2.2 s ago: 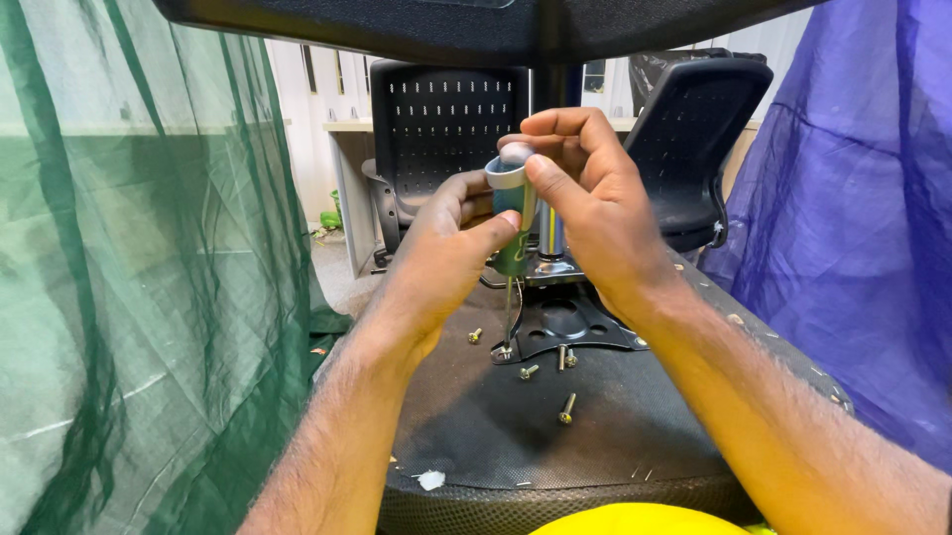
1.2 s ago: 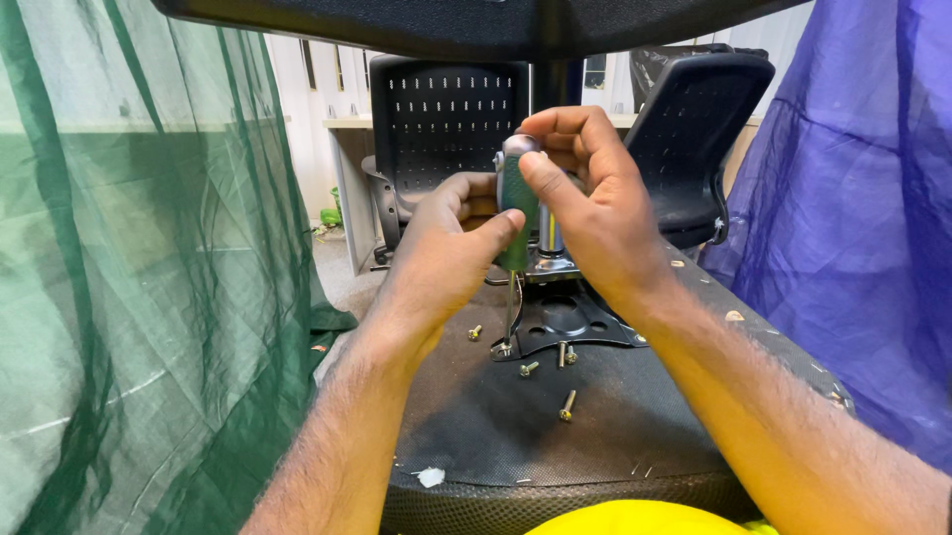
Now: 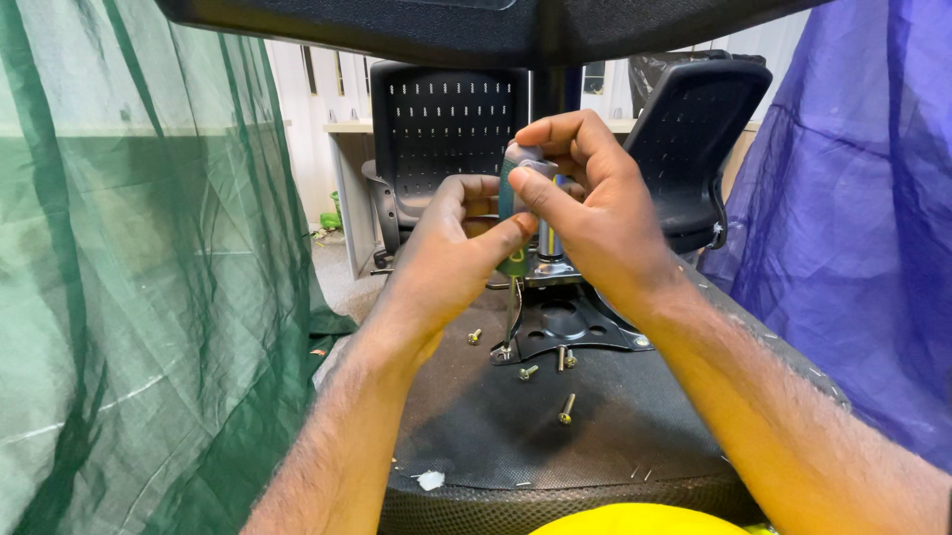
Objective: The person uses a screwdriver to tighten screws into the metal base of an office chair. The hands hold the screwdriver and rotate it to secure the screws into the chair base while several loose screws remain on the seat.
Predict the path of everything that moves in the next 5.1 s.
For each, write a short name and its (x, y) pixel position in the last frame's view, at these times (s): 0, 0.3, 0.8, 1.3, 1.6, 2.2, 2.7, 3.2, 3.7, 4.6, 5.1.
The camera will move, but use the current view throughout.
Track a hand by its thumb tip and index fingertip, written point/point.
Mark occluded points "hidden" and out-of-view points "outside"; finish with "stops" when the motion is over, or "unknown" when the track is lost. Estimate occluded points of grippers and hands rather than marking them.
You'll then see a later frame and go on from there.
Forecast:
right hand: (517, 178)/(523, 143) (538, 160)/(520, 139) (524, 169)/(526, 135) (491, 199)/(526, 143) (531, 167)/(521, 137) (509, 180)/(529, 145) (518, 165)/(529, 134) (530, 169)/(520, 136) (508, 181)/(525, 144) (513, 171)/(524, 138) (498, 188)/(537, 137)

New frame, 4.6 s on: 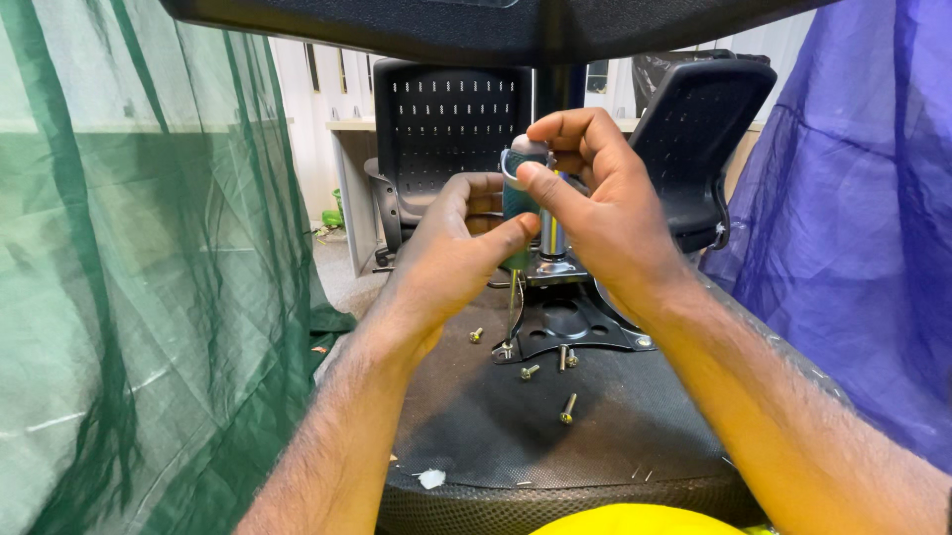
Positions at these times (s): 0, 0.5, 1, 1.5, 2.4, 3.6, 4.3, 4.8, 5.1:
right hand: (519, 171)/(530, 138) (504, 187)/(543, 137) (544, 173)/(530, 137) (514, 187)/(532, 140) (534, 176)/(538, 136) (516, 179)/(525, 134) (537, 181)/(529, 129) (518, 187)/(534, 140) (533, 173)/(530, 132)

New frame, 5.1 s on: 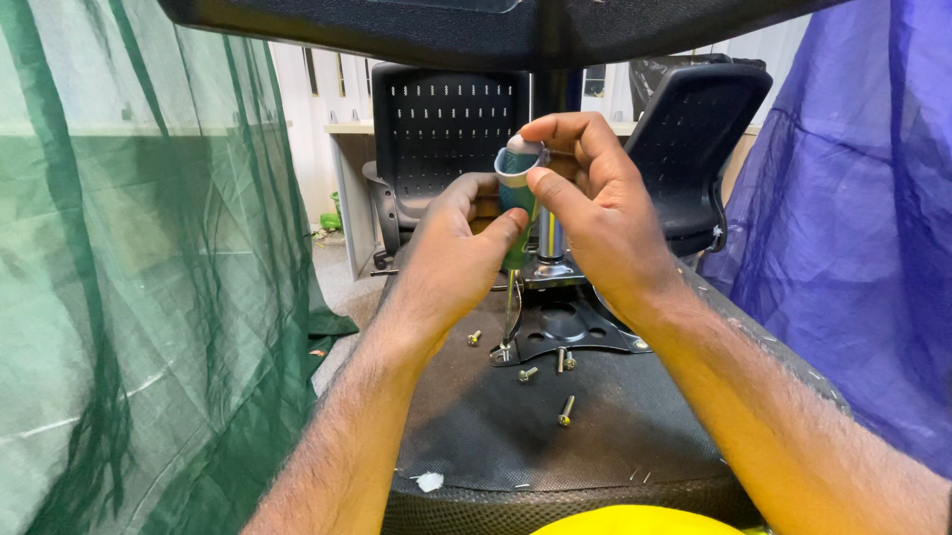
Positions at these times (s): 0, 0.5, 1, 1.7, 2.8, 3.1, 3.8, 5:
left hand: (522, 213)/(515, 189) (545, 225)/(516, 194) (534, 222)/(513, 197) (529, 214)/(520, 192) (553, 228)/(516, 196) (529, 206)/(526, 172) (526, 216)/(512, 177) (535, 219)/(504, 198)
right hand: (531, 175)/(529, 134) (525, 180)/(543, 142) (526, 179)/(554, 129) (539, 169)/(547, 129) (503, 189)/(525, 146) (539, 160)/(531, 132) (538, 173)/(538, 132) (508, 189)/(543, 136)

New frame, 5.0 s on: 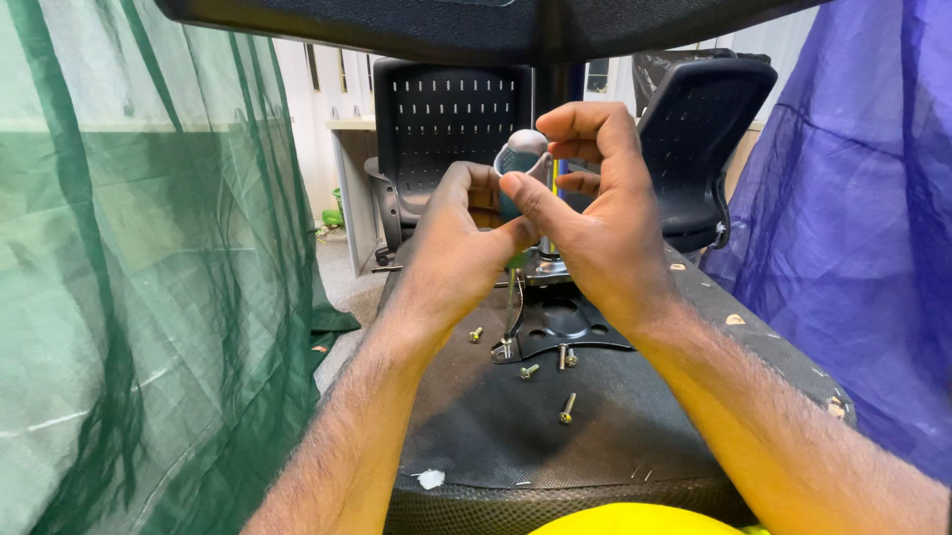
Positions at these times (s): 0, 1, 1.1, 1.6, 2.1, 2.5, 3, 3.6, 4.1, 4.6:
left hand: (539, 216)/(508, 194) (543, 219)/(515, 194) (533, 206)/(525, 175) (543, 218)/(513, 196) (531, 210)/(524, 185) (552, 225)/(521, 194) (533, 216)/(521, 193) (530, 204)/(526, 179) (546, 221)/(514, 199) (532, 219)/(521, 192)
right hand: (512, 185)/(547, 132) (528, 175)/(549, 137) (546, 167)/(550, 130) (511, 182)/(546, 137) (553, 160)/(544, 135) (518, 174)/(547, 135) (534, 161)/(543, 124) (556, 165)/(548, 137) (513, 178)/(553, 139) (525, 176)/(558, 135)

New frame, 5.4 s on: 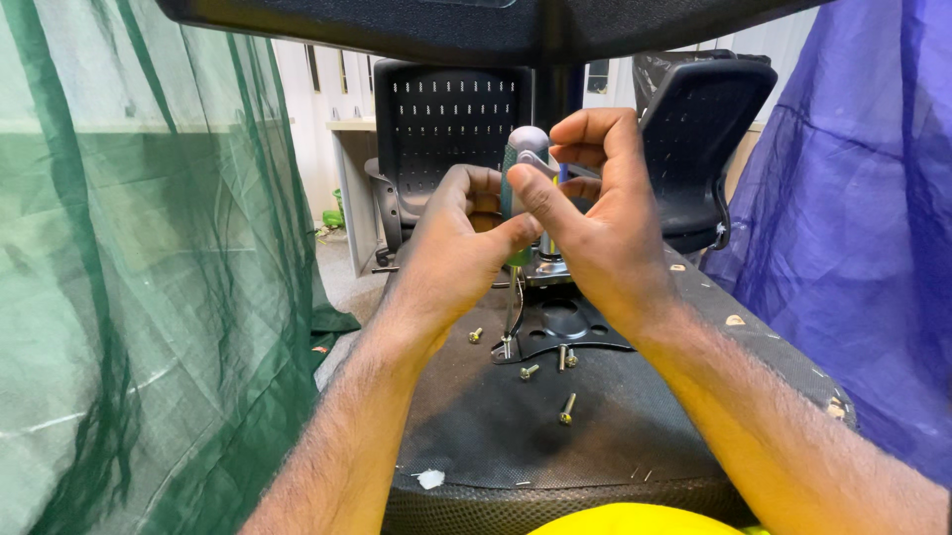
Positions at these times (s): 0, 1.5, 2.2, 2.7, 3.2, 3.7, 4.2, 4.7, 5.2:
left hand: (536, 216)/(512, 191) (534, 210)/(517, 180) (527, 212)/(515, 187) (529, 208)/(509, 183) (533, 218)/(500, 196) (516, 206)/(519, 181) (538, 217)/(495, 188) (525, 219)/(502, 193) (518, 225)/(521, 207)
right hand: (522, 178)/(559, 133) (533, 171)/(549, 135) (543, 155)/(538, 124) (517, 165)/(529, 121) (505, 172)/(524, 119) (537, 162)/(521, 113) (494, 180)/(513, 119) (500, 175)/(507, 117) (519, 177)/(505, 116)

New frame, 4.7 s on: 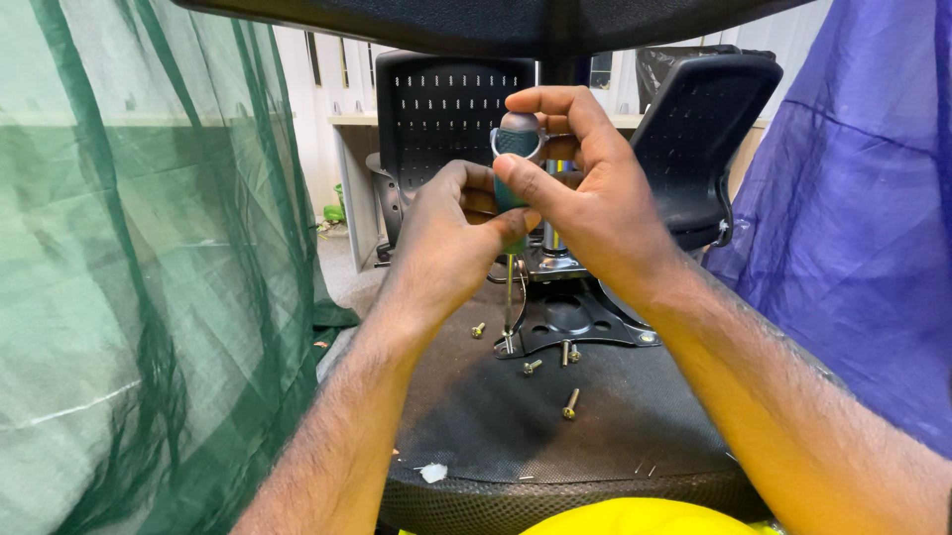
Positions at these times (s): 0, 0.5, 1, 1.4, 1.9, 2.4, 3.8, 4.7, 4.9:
green-handled screwdriver: (515, 226) (518, 225) (519, 229) (526, 227) (533, 230) (533, 230) (569, 228) (650, 234) (663, 233)
left hand: (530, 214)/(507, 187) (523, 219)/(526, 201) (540, 226)/(498, 203) (526, 228)/(517, 209) (506, 350)/(493, 311) (514, 345)/(497, 330) (444, 342)/(472, 331) (478, 337)/(464, 331) (478, 335)/(466, 328)
right hand: (505, 168)/(512, 109) (524, 170)/(511, 109) (493, 182)/(506, 112) (521, 162)/(522, 102) (525, 186)/(537, 110) (532, 187)/(543, 114) (566, 191)/(589, 117) (658, 183)/(679, 133) (676, 183)/(698, 132)

